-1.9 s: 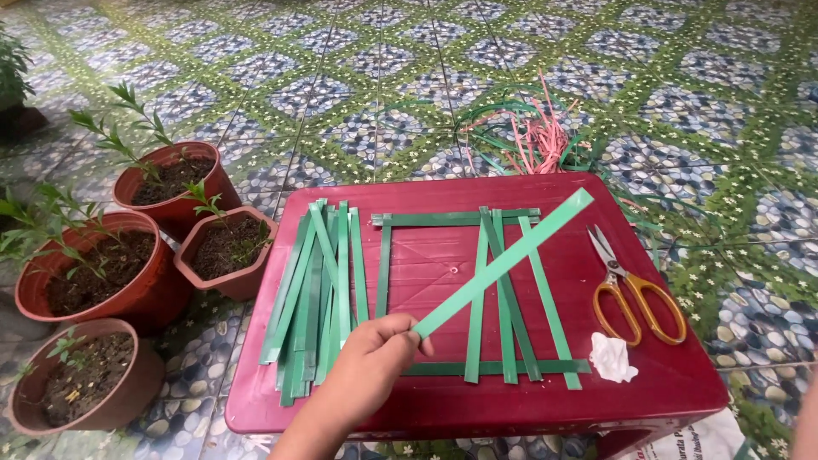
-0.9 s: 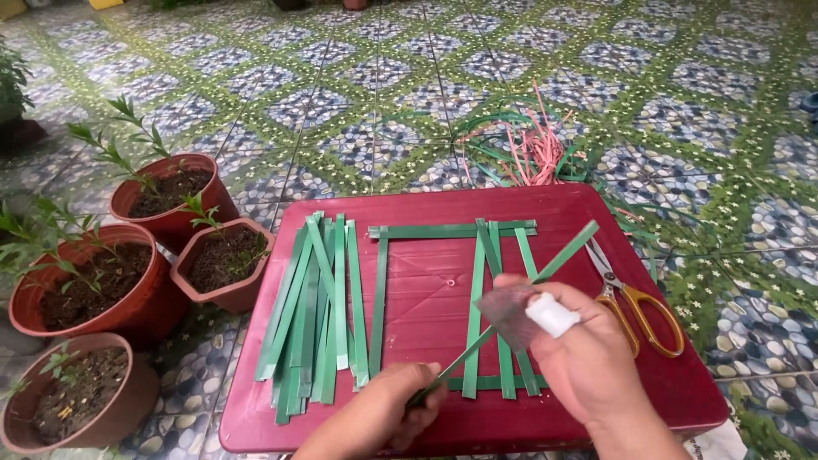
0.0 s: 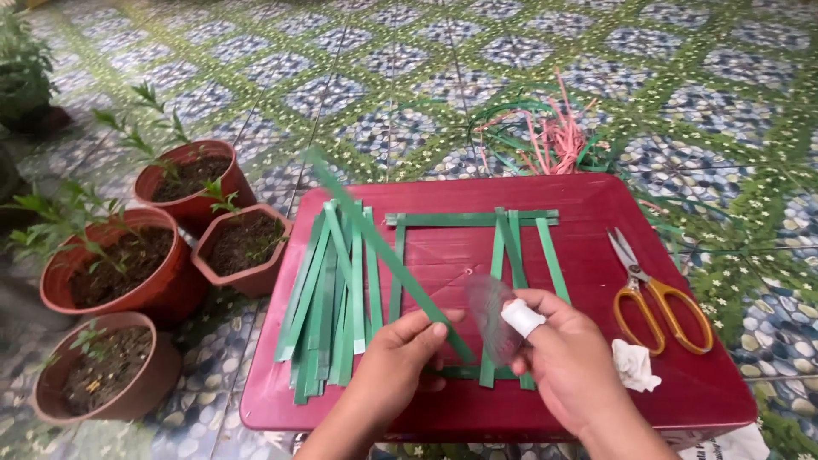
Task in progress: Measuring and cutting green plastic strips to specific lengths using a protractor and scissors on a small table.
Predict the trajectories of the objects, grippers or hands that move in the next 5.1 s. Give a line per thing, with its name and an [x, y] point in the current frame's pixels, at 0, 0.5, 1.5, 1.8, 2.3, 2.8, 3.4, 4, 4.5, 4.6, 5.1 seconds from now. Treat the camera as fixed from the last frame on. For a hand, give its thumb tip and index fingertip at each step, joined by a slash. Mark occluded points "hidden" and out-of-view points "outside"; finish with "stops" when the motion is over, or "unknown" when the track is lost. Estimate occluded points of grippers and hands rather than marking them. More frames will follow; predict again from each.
green plastic strip: [390, 257] [443, 253] [442, 253] [442, 252] [364, 266] [327, 308] [295, 353] [278, 346] [284, 347] [288, 349] [299, 345]
translucent protractor: [493, 317] [479, 328] [475, 338] [481, 336] [600, 315] [583, 316] stops
yellow-handled scissors: [645, 286] [645, 286] [645, 286] [645, 286] [645, 286] [643, 291] [628, 250] [476, 349] [451, 375] [454, 373] [466, 374]
left hand: [444, 327]/[465, 317] [448, 326]/[468, 318] [448, 336]/[466, 315] [448, 333]/[465, 314] [443, 331]/[438, 318] [426, 316]/[425, 304] [421, 314]/[423, 308] [397, 303]/[403, 305] [402, 307]/[405, 315] [404, 308]/[406, 315] [410, 311]/[413, 314]
right hand: [510, 310]/[507, 300] [485, 332]/[478, 310] [485, 360]/[467, 323] [485, 351]/[474, 318] [622, 317]/[617, 290] [644, 324]/[673, 335] [621, 287]/[615, 279] [472, 368]/[464, 380] [440, 396]/[445, 415] [441, 400]/[446, 414] [461, 371]/[454, 412]

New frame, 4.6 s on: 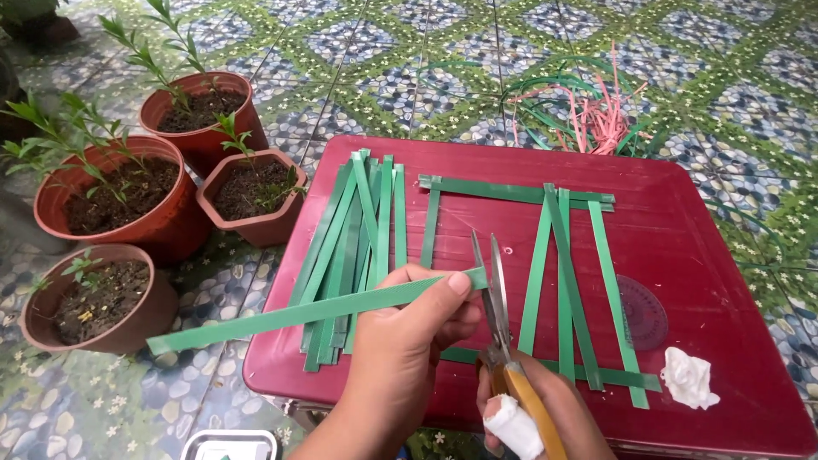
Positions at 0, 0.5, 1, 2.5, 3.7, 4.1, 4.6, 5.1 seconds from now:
green plastic strip: [316, 310] [328, 307] [328, 308] [323, 304] [512, 332] [502, 336] [452, 365] [444, 327]
yellow-handled scissors: [505, 362] [508, 362] [508, 361] [509, 361] [650, 308] [601, 329] [548, 342] [545, 357]
left hand: [461, 280]/[458, 288] [468, 284]/[466, 288] [470, 285]/[470, 290] [470, 285]/[469, 289] [531, 443]/[539, 431] [519, 409]/[524, 378] [468, 295]/[488, 265] [474, 308]/[483, 329]
right hand: [476, 387]/[479, 403] [494, 356]/[482, 400] [497, 354]/[486, 404] [474, 416]/[485, 408] [544, 353]/[552, 366] [513, 378]/[530, 361] [489, 390]/[510, 369] [523, 359]/[521, 366]

